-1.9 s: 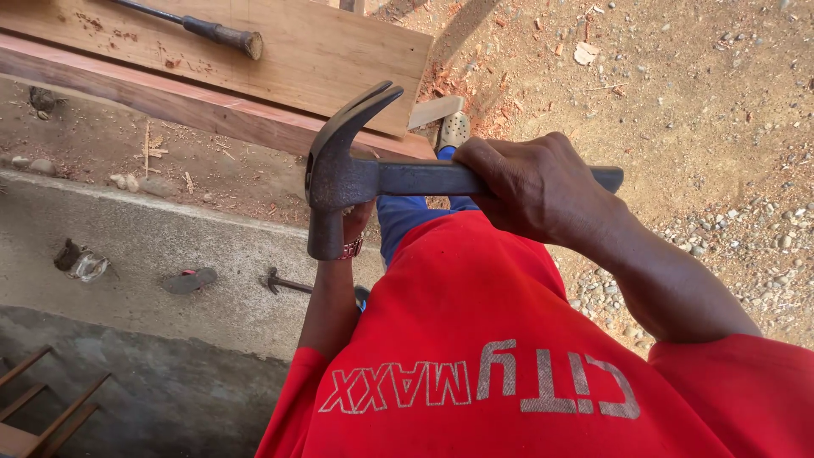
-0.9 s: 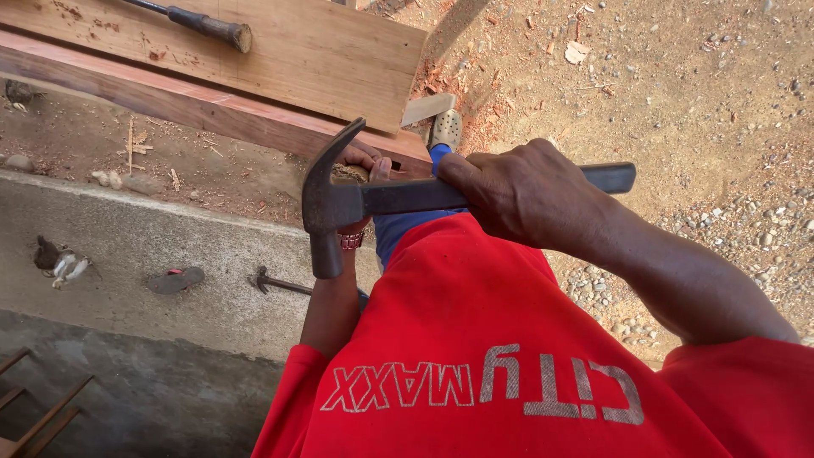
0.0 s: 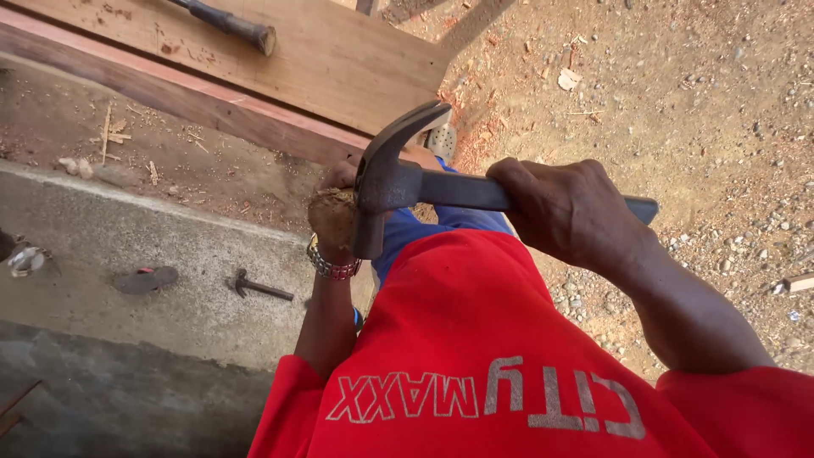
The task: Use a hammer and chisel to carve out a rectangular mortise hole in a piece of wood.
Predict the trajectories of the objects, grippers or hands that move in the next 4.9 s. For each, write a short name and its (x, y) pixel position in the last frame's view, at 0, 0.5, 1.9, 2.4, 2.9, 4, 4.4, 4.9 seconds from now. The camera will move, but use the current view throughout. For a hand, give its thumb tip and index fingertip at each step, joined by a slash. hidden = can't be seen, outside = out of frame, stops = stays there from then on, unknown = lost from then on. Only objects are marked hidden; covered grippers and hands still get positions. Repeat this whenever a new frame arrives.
black-handled claw hammer: (471, 192) (488, 193) (459, 215) (461, 211) (478, 216) (494, 163) (506, 131) (464, 127)
chisel with frayed wooden handle: (333, 207) (348, 213) (381, 198) (391, 197) (348, 212) (245, 274) (205, 281) (212, 269)
left hand: (372, 192)/(360, 189) (412, 215)/(376, 172) (415, 184)/(399, 193) (423, 190)/(407, 193) (392, 194)/(386, 190) (301, 244)/(276, 236) (248, 230)/(224, 243) (249, 249)/(198, 234)
right hand: (497, 198)/(501, 183) (505, 204)/(517, 182) (492, 222)/(493, 209) (500, 208)/(500, 198) (509, 215)/(513, 198) (523, 182)/(521, 170) (490, 176)/(511, 161) (453, 163)/(479, 151)

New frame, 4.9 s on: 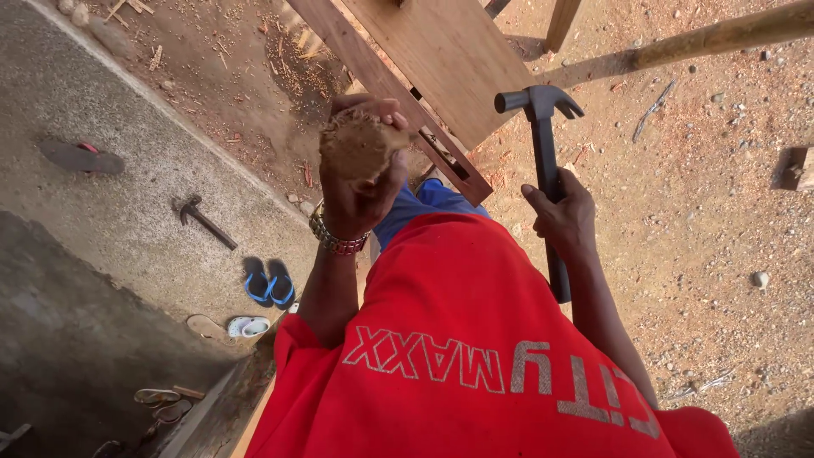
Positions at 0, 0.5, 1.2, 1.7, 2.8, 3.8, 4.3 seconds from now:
black-handled claw hammer: (544, 163) (559, 156) (515, 168) (503, 181) (487, 183) stops
chisel with frayed wooden handle: (361, 148) (383, 166) (389, 146) hidden hidden hidden hidden
left hand: (404, 149)/(383, 108) (438, 149)/(416, 138) (445, 149)/(427, 129) (435, 158)/(422, 130) (431, 147)/(428, 135) (458, 138)/(445, 136) (459, 132)/(443, 127)
right hand: (523, 185)/(541, 187) (542, 187)/(564, 158) (529, 204)/(545, 152) (519, 216)/(526, 159) (523, 206)/(500, 153) stops

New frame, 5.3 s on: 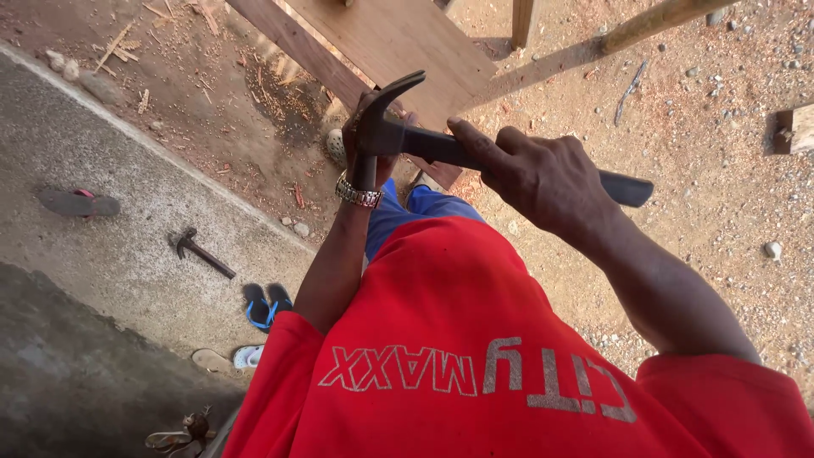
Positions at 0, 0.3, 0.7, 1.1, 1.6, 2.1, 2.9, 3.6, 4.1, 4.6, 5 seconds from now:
black-handled claw hammer: (452, 150) (451, 145) (452, 144) (467, 138) (495, 135) (519, 116) (483, 149) (450, 174) (445, 185) (451, 170) (448, 170)
chisel with frayed wooden handle: hidden hidden hidden hidden (313, 82) (322, 108) (341, 159) hidden hidden hidden hidden
left hand: (416, 110)/(400, 101) (418, 109)/(403, 104) (414, 110)/(401, 99) (414, 132)/(405, 108) (370, 82)/(348, 69) (381, 95)/(358, 84) (390, 131)/(370, 137) (407, 129)/(388, 132) (403, 134)/(393, 123) (409, 124)/(391, 125) (411, 125)/(395, 129)
right hand: (483, 171)/(459, 115) (480, 172)/(458, 115) (480, 168)/(457, 113) (491, 169)/(482, 115) (508, 161)/(527, 142) (514, 146)/(545, 128) (493, 171)/(515, 150) (471, 179)/(487, 166) (467, 182)/(477, 169) (476, 173)/(484, 161) (475, 167)/(482, 158)

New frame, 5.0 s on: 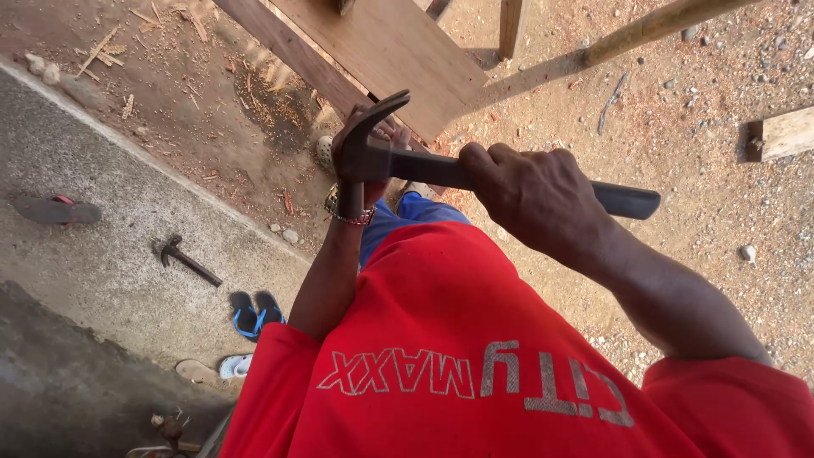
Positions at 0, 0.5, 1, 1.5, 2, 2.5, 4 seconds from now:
black-handled claw hammer: (448, 172) (437, 172) (445, 157) (435, 161) (446, 160) (455, 146) (449, 170)
left hand: (408, 128)/(392, 131) (410, 122)/(395, 120) (411, 122)/(395, 116) (407, 125)/(399, 122) (415, 125)/(399, 113) (398, 141)/(380, 109) (414, 141)/(399, 141)

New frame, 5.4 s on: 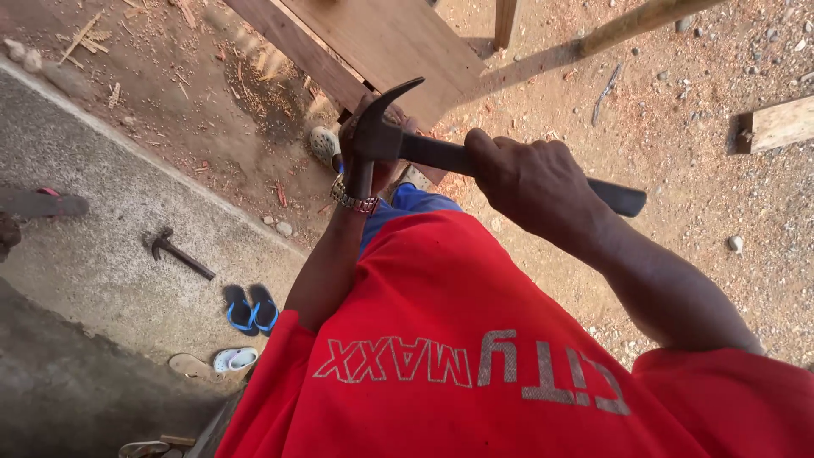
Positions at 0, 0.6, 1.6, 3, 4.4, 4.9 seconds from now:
black-handled claw hammer: (452, 158) (449, 155) (458, 164) (441, 172) (436, 161) (449, 160)
chisel with frayed wooden handle: hidden hidden (327, 186) hidden hidden (337, 134)
left hand: (410, 120)/(393, 112) (415, 115)/(400, 106) (380, 162)/(362, 159) (401, 125)/(385, 127) (407, 117)/(394, 105) (394, 131)/(387, 118)
right hand: (477, 171)/(488, 162) (467, 165)/(481, 158) (483, 182)/(497, 164) (463, 178)/(476, 167) (456, 168)/(469, 158) (472, 173)/(482, 161)

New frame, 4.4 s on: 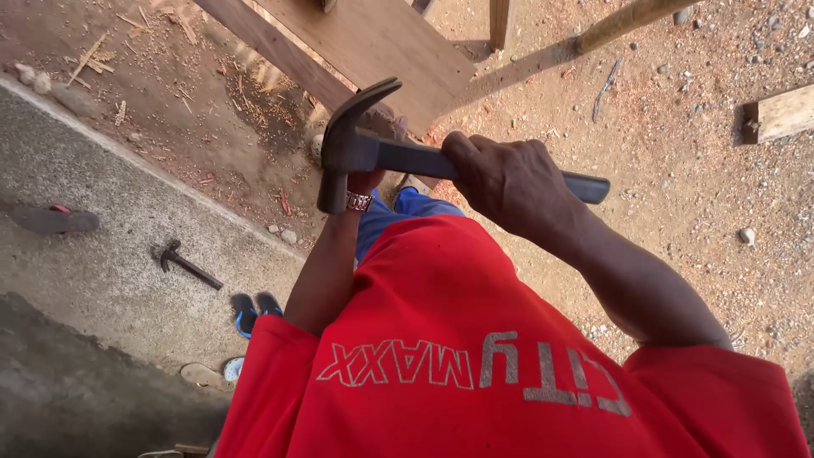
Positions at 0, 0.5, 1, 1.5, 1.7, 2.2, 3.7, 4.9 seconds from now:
black-handled claw hammer: (430, 162) (443, 161) (445, 183) (450, 172) (447, 175) (462, 173) (451, 174) (444, 166)
chisel with frayed wooden handle: hidden (335, 139) hidden hidden hidden (341, 173) hidden hidden
left hand: (404, 121)/(390, 109) (390, 135)/(383, 122) (410, 155)/(386, 144) (418, 148)/(403, 154) (420, 142)/(402, 138) (377, 157)/(373, 162) (408, 129)/(394, 133) (412, 126)/(395, 114)
right hand: (451, 168)/(463, 159) (466, 173)/(475, 161) (463, 195)/(472, 174) (471, 181)/(483, 175) (467, 181)/(480, 176) (480, 182)/(495, 173) (468, 177)/(482, 166) (465, 167)/(477, 159)

